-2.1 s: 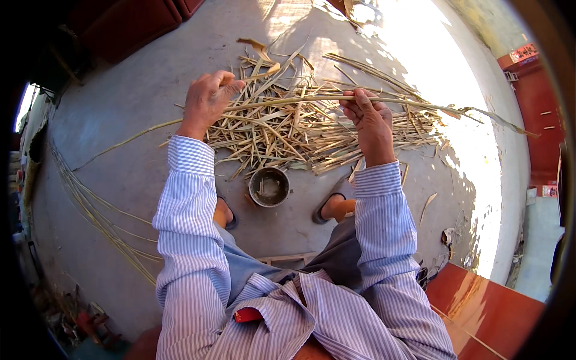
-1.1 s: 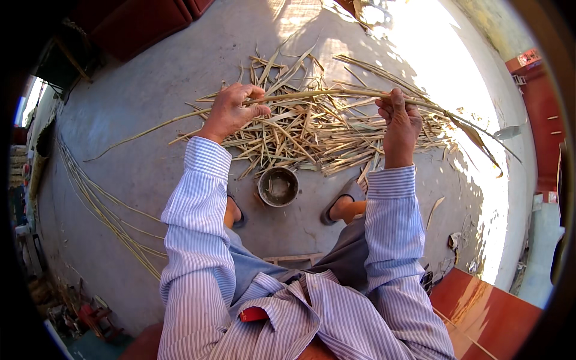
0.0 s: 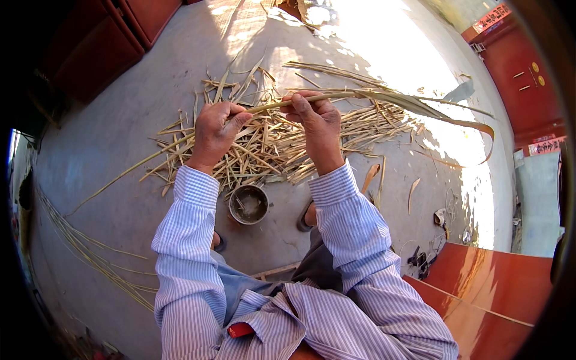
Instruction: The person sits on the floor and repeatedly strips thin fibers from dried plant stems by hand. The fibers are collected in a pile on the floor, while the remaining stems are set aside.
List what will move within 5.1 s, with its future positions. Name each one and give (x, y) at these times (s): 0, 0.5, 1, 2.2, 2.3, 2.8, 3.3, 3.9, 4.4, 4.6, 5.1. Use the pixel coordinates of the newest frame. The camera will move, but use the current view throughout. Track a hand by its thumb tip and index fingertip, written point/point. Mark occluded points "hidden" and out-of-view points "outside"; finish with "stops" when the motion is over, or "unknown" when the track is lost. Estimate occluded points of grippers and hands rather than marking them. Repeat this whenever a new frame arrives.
thin leafy reed stem: (265, 107) (214, 140) (222, 140) (238, 124) (235, 125) (246, 121) (255, 117) (260, 125) (238, 133) (223, 137) (231, 133)
left hand: (248, 116)/(240, 113) (276, 125)/(270, 120) (183, 94)/(183, 96) (211, 122)/(199, 115) (227, 136)/(220, 129) (231, 115)/(221, 111) (248, 126)/(239, 125) (251, 134)/(244, 131) (223, 143)/(217, 142) (221, 142)/(216, 141) (229, 138)/(221, 136)
right hand: (304, 95)/(301, 92) (301, 106)/(296, 105) (300, 105)/(298, 108) (312, 95)/(308, 102) (311, 93)/(307, 100) (288, 101)/(282, 103) (287, 97)/(286, 100) (313, 96)/(311, 103) (392, 98)/(386, 102) (381, 101)/(373, 100) (295, 96)/(291, 98)

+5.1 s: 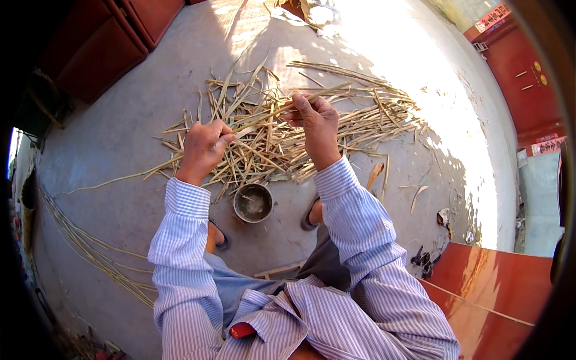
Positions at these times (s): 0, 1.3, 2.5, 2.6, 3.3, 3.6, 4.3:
thin leafy reed stem: (236, 131) (229, 130) (187, 160) (165, 175) (110, 197) (121, 255) (120, 269)
left hand: (234, 136)/(226, 135) (232, 136)/(224, 135) (197, 160)/(187, 159) (215, 153)/(202, 153) (138, 186)/(137, 182) (149, 269)/(148, 263) (167, 278)/(166, 277)
right hand: (299, 95)/(295, 97) (309, 90)/(308, 96) (298, 97)/(291, 93) (315, 95)/(311, 96) (282, 146)/(277, 142) (277, 154)/(274, 145) (354, 183)/(353, 183)

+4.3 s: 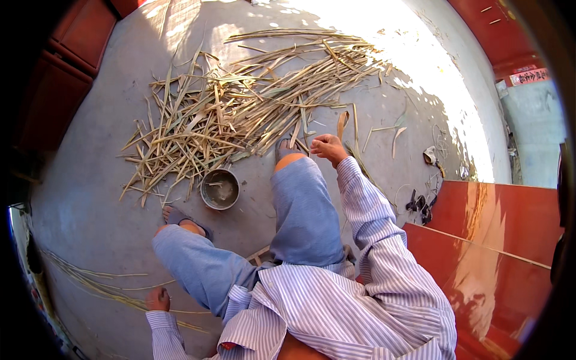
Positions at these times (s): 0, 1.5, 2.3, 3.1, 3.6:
long thick dried reed stalk: hidden (297, 116) (327, 106) (312, 106) (313, 107)
left hand: (164, 291)/(163, 290) (207, 194)/(204, 180) (203, 199)/(200, 185) (225, 169)/(212, 151) (166, 203)/(147, 216)
right hand: (313, 140)/(313, 140) (302, 95)/(299, 102) (320, 108)/(323, 111) (321, 85)/(310, 90) (310, 92)/(306, 89)

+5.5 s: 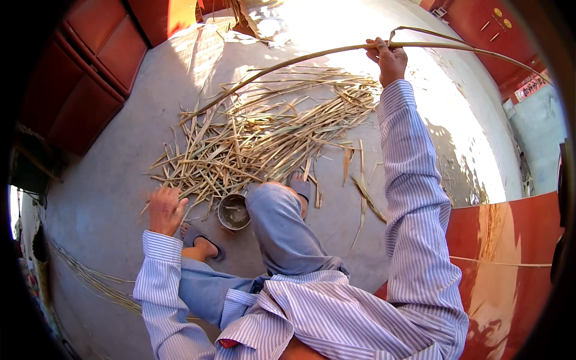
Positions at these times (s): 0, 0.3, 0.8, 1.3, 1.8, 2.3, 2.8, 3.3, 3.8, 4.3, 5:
long thick dried reed stalk: (360, 47) (366, 29) (345, 27) (344, 28) (345, 26) (363, 55) (309, 13) (216, 105) (211, 131) (235, 119) (203, 130)
left hand: (186, 202)/(180, 193) (221, 211)/(213, 207) (232, 211)/(227, 203) (228, 199)/(224, 191) (227, 200)/(224, 189) (229, 218)/(224, 207) (210, 184)/(200, 169) (182, 149)/(169, 141) (180, 158)/(172, 152) (150, 147)/(149, 151) (171, 160)/(165, 154)
right hand: (378, 38)/(376, 40) (376, 26)/(377, 28) (358, 21)/(362, 23) (356, 21)/(361, 21) (358, 7)/(363, 9) (385, 11)/(387, 16) outside (265, 52)/(263, 58) (265, 85)/(266, 91) (268, 79)/(267, 83) (278, 75)/(280, 79)

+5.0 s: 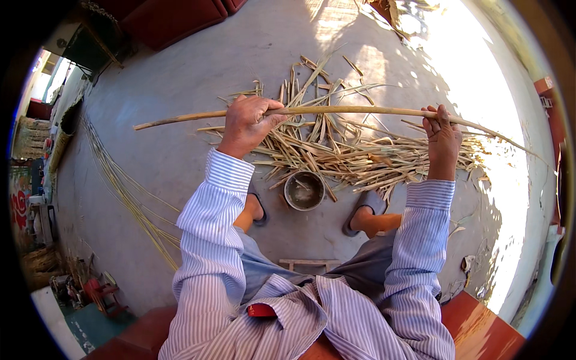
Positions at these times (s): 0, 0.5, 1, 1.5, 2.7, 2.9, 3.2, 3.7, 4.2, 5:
long thick dried reed stalk: (342, 109) (366, 113) (384, 115) (376, 111) (397, 116) (394, 112) (382, 110) (376, 111) stops
brown dried sheath strip: hidden hidden hidden hidden hidden hidden hidden (329, 69) (350, 68) hidden
left hand: (286, 120)/(281, 109) (306, 116)/(293, 107) (254, 125)/(247, 119) (317, 120)/(310, 114) (330, 118)/(328, 110) (314, 114)/(308, 110) (324, 118)/(317, 109) (326, 96)/(315, 83) (320, 113)/(316, 109) (305, 113)/(302, 114)
right hand: (443, 107)/(439, 109) (434, 103)/(428, 101) (446, 111)/(440, 111) (426, 103)/(418, 100) (390, 105)/(383, 105) (415, 106)/(409, 104) (413, 105)/(408, 105) (413, 104)/(407, 106) (434, 105)/(429, 110) (440, 108)/(434, 102)

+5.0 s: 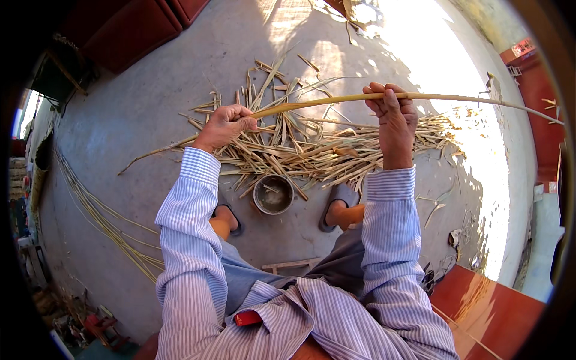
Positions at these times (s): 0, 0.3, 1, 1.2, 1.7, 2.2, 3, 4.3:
long thick dried reed stalk: (324, 101) (324, 102) (334, 101) (309, 106) (311, 111) (298, 111) (307, 108) (243, 112)
left hand: (256, 119)/(254, 120) (226, 97)/(219, 101) (237, 127)/(231, 122) (296, 119)/(288, 113) (285, 93)/(281, 93) (248, 110)/(241, 104) (187, 83)/(186, 87) (223, 119)/(218, 118)
right hand: (392, 91)/(386, 85) (383, 92)/(375, 84) (378, 89)/(369, 92) (342, 94)/(333, 97) (337, 98)/(330, 98) (351, 95)/(345, 95) (373, 93)/(366, 98) (401, 96)/(396, 96)

